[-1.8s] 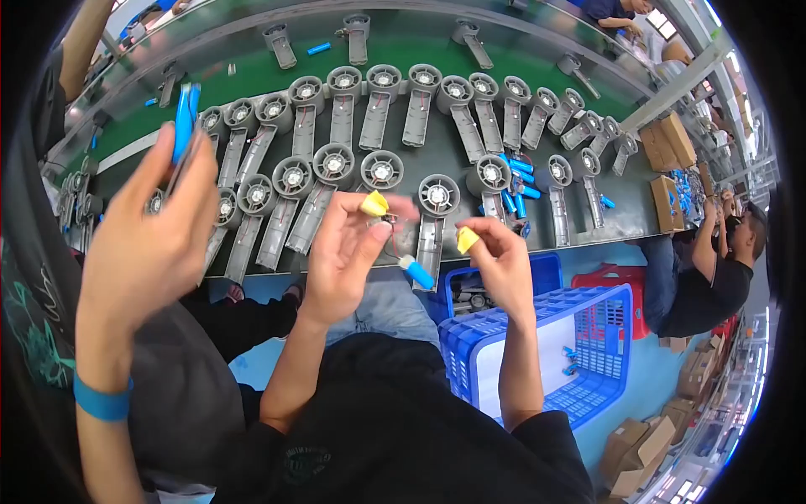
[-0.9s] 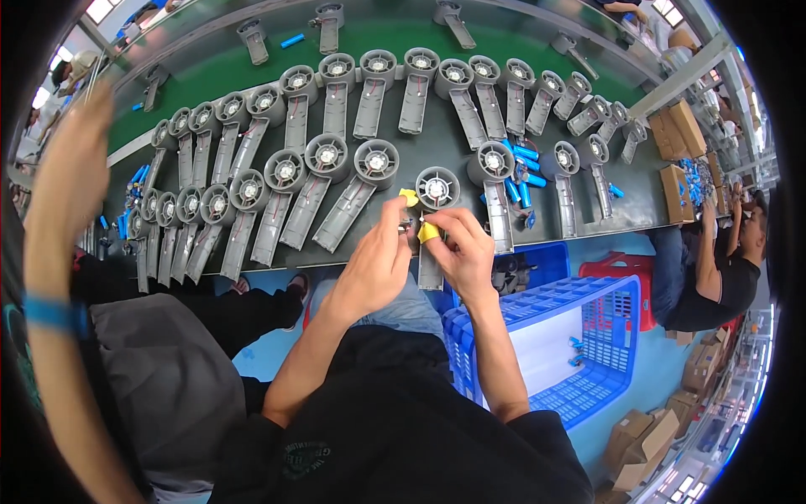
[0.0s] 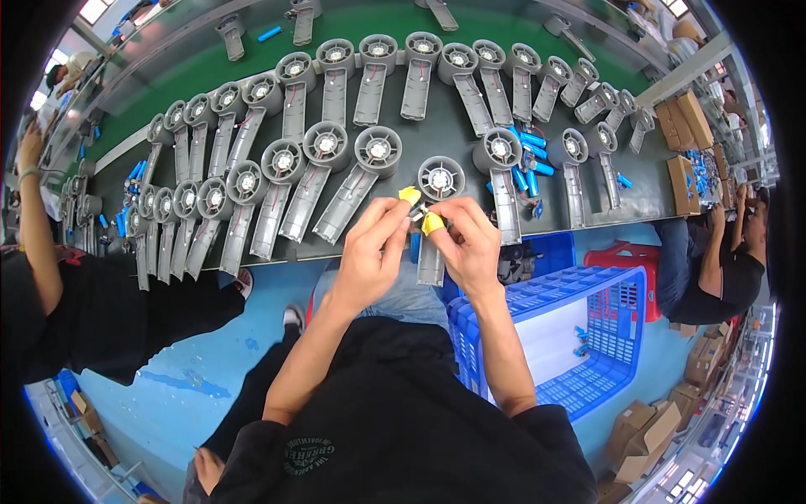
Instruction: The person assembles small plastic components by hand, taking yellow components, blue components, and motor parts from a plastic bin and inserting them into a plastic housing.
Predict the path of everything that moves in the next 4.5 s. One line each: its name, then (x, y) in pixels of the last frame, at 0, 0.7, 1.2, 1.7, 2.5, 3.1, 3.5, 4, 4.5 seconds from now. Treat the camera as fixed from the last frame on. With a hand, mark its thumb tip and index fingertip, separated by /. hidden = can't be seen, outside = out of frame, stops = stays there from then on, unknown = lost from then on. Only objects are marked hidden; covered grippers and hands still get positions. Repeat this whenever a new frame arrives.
blue battery with wired circuit board: (414, 246) (416, 246) (417, 250) (401, 260) (387, 269) (411, 250) (409, 251) (423, 233) (412, 251)
left hand: (403, 225)/(409, 209) (408, 231)/(413, 204) (411, 236)/(419, 208) (397, 214)/(408, 205) (421, 205)/(423, 205) (408, 228)/(413, 206) (421, 233)/(423, 213) (422, 237)/(427, 216) (416, 239)/(418, 219)

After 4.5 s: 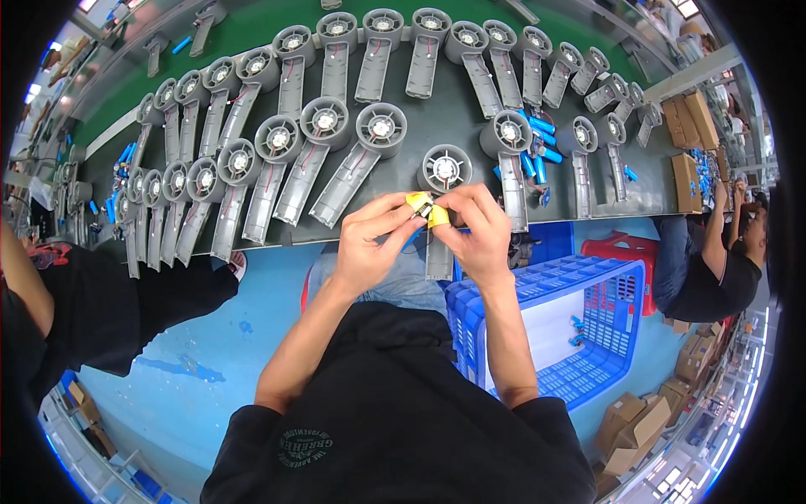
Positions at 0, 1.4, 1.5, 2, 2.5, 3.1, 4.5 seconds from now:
gray plastic fan housing: (443, 197) (443, 197) (443, 197) (445, 172) outside outside outside
gray plastic fan housing: outside outside outside outside outside outside (446, 189)
blue battery with wired circuit board: (413, 236) (410, 239) (412, 239) (419, 239) outside (216, 17) (216, 17)
left hand: (419, 223)/(422, 202) (411, 218)/(423, 202) (411, 218)/(424, 203) (413, 177)/(420, 151) outside outside (445, 185)/(422, 142)
right hand: (439, 214)/(442, 202) (433, 222)/(441, 201) (435, 221)/(442, 201) (458, 232)/(458, 210) outside (526, 68)/(520, 57) (590, 108)/(578, 101)

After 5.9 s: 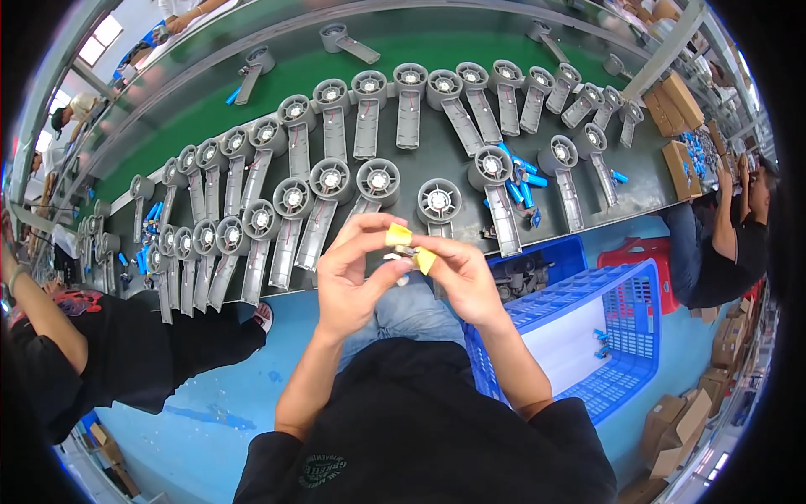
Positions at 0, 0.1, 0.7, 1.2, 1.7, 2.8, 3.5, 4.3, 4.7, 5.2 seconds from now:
gray plastic fan housing: (440, 224) (440, 224) (440, 224) (440, 224) (440, 224) (440, 224) (440, 224) (337, 38) (304, 45) (304, 45)
gray plastic fan housing: (345, 42) (345, 42) (345, 42) (345, 42) (345, 42) (345, 42) (345, 42) (345, 42) (245, 69) (260, 51)
blue battery with wired circuit board: (403, 277) (406, 286) (407, 259) (408, 241) (420, 263) (413, 269) (411, 270) (294, 64) (272, 66) (272, 66)
left hand: (404, 263)/(405, 231) (390, 262)/(392, 242) (449, 261)/(451, 247) (423, 233)/(425, 223) (419, 249)/(414, 230) (419, 253)/(423, 234) (420, 253)/(424, 235) (322, 41)/(323, 43) (267, 62)/(242, 58) (266, 78)/(237, 47)
right hand: (423, 257)/(405, 237) (455, 246)/(443, 228) (466, 265)/(466, 249) (438, 242)/(441, 228) (438, 242)/(439, 228) (437, 256)/(440, 235) (442, 247)/(440, 234) (366, 50)/(367, 53) (370, 54)/(380, 56) (566, 182)/(563, 175)

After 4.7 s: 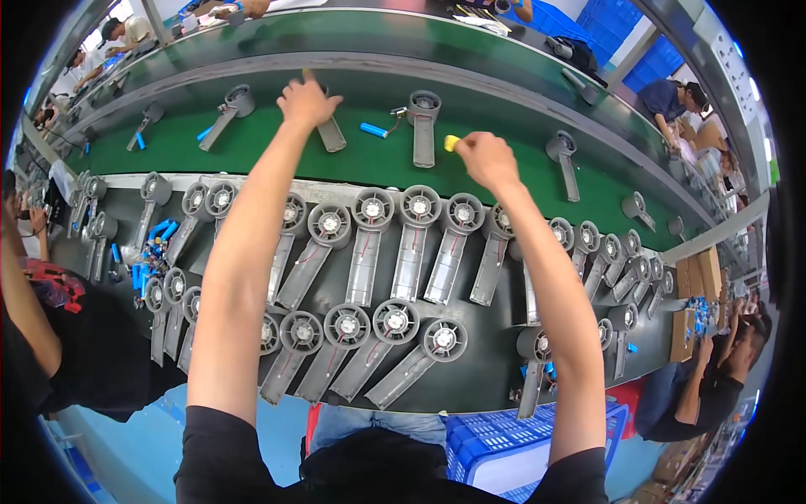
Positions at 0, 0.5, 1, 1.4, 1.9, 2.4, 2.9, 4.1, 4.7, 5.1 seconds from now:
gray plastic fan housing: (325, 120) (455, 294) (491, 398) (483, 384) (488, 401) stops
blue battery with wired circuit board: hidden hidden (562, 353) (585, 345) (525, 424) (449, 420) (451, 392) (459, 417) (452, 418) (449, 420)
left hand: (339, 98)/(312, 79) (366, 180)/(339, 111) (489, 377)/(493, 340) (486, 372)/(489, 336) (513, 411)/(531, 380) (454, 410)/(468, 398) (466, 384)/(465, 379) (450, 396)/(455, 382) stops
right hand: (458, 146)/(465, 149) (593, 356)/(592, 345) (555, 349)/(558, 325) (594, 358)/(601, 332) (553, 402)/(562, 376) (498, 411)/(501, 397) (470, 393)/(477, 380) (465, 393)/(473, 384) stops

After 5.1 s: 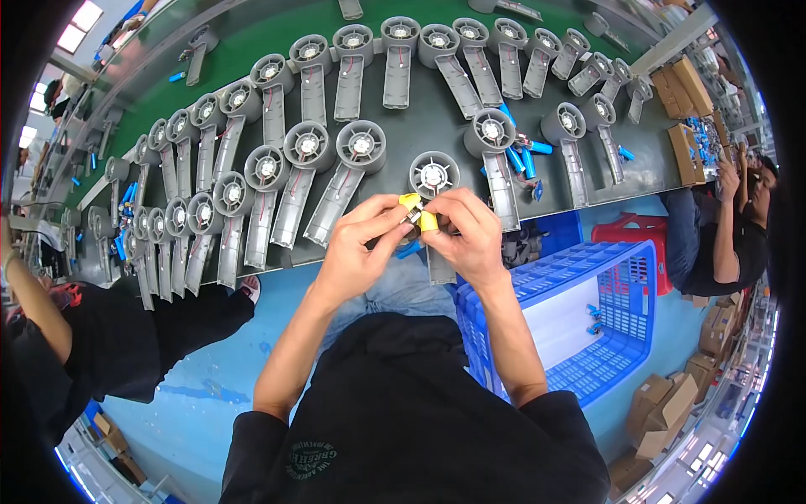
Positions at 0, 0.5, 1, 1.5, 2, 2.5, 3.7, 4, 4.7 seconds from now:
gray plastic fan housing: (436, 204) (436, 204) (436, 204) (420, 63) outside outside stops
gray plastic fan housing: (350, 8) (350, 8) (350, 8) (350, 8) (304, 15) outside (431, 202) stops
blue battery with wired circuit board: (408, 248) (405, 249) (407, 246) (353, 99) (220, 69) stops
blue battery with wired circuit board: hidden hidden hidden hidden hidden hidden (496, 185) (420, 238) (410, 224)
left hand: (404, 227)/(409, 210) (403, 227)/(412, 208) (406, 223)/(416, 206) (387, 55)/(397, 47) outside outside (464, 209)/(475, 167) (399, 228)/(398, 193) (423, 235)/(421, 220)
right hand: (425, 223)/(432, 207) (426, 221)/(430, 209) (438, 220)/(440, 204) (461, 119)/(456, 117) (380, 9)/(387, 11) (533, 70)/(527, 62) (519, 160)/(489, 139) (468, 176)/(438, 168) (447, 230)/(436, 209)

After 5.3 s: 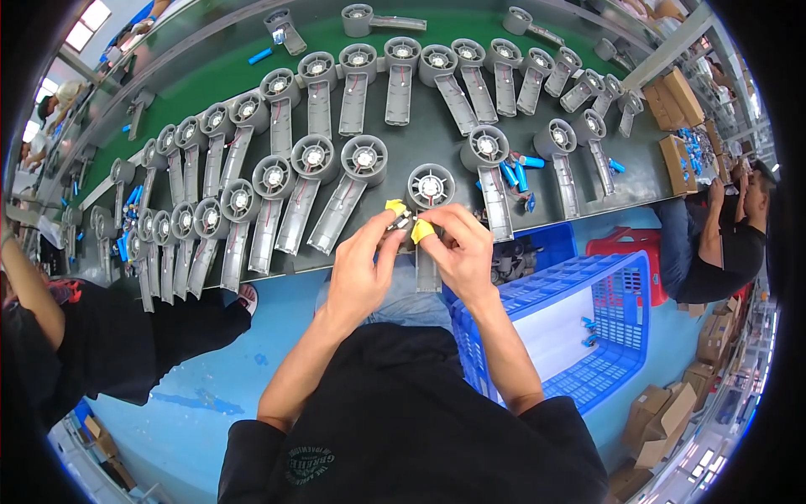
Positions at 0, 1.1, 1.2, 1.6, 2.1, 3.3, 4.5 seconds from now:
gray plastic fan housing: (377, 20) (377, 20) (377, 20) hidden hidden (299, 41) (438, 206)
blue battery with wired circuit board: (403, 227) (404, 258) (405, 258) (404, 257) (405, 256) (332, 28) (332, 28)
left hand: (398, 238)/(395, 214) (403, 236)/(406, 218) (402, 236)/(407, 219) (400, 236)/(410, 222) (402, 234)/(409, 216) (288, 38)/(260, 27) (435, 205)/(427, 172)
right hand: (425, 233)/(423, 218) (424, 240)/(431, 223) (425, 238)/(429, 222) (428, 236)/(428, 221) (430, 237)/(433, 221) (436, 22)/(440, 19) (555, 169)/(552, 157)

